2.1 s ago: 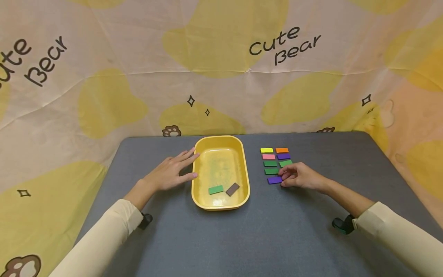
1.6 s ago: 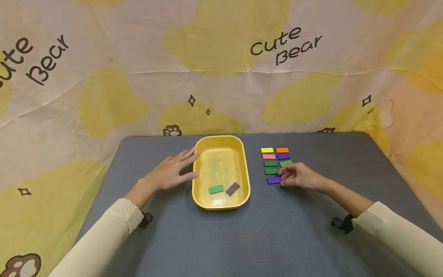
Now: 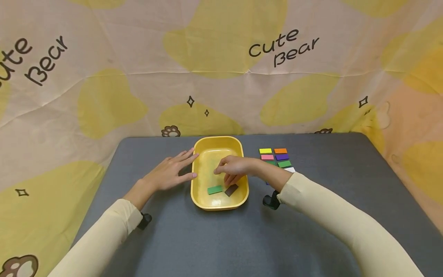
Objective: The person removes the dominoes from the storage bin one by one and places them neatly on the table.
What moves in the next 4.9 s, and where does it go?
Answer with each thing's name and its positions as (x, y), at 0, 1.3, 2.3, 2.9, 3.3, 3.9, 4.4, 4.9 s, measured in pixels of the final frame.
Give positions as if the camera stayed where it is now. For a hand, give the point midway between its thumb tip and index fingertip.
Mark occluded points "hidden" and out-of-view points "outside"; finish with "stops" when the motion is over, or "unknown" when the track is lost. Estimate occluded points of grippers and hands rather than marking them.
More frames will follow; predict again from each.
green domino: (215, 189) (205, 198) (204, 198) (203, 198) (204, 197) (216, 188) (230, 180) (255, 171)
right hand: (214, 174) (198, 185) (202, 193) (202, 195) (202, 193) (214, 182) (230, 173) (255, 165)

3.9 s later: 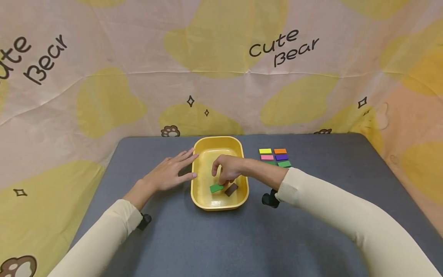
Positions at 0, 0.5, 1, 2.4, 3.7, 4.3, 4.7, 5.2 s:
green domino: (217, 188) (231, 180) (256, 171) (291, 179) stops
right hand: (214, 181) (231, 173) (256, 165) (291, 174) (283, 160) (243, 155) (227, 163) (218, 173)

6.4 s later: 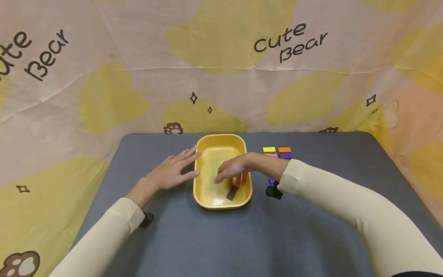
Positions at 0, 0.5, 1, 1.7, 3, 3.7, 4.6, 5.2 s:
brown domino: (233, 192) (232, 198) (231, 198) (228, 200) (239, 182) (262, 177) (278, 189) (280, 189)
right hand: (214, 183) (213, 190) (216, 193) (222, 197) (236, 175) (262, 170) (281, 185) (283, 186)

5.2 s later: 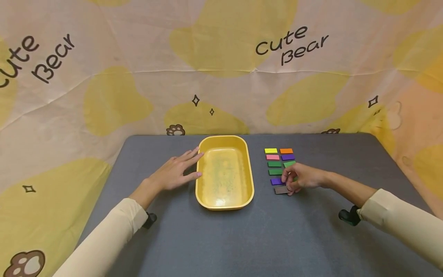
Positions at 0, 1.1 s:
right hand: (284, 186) (286, 175)

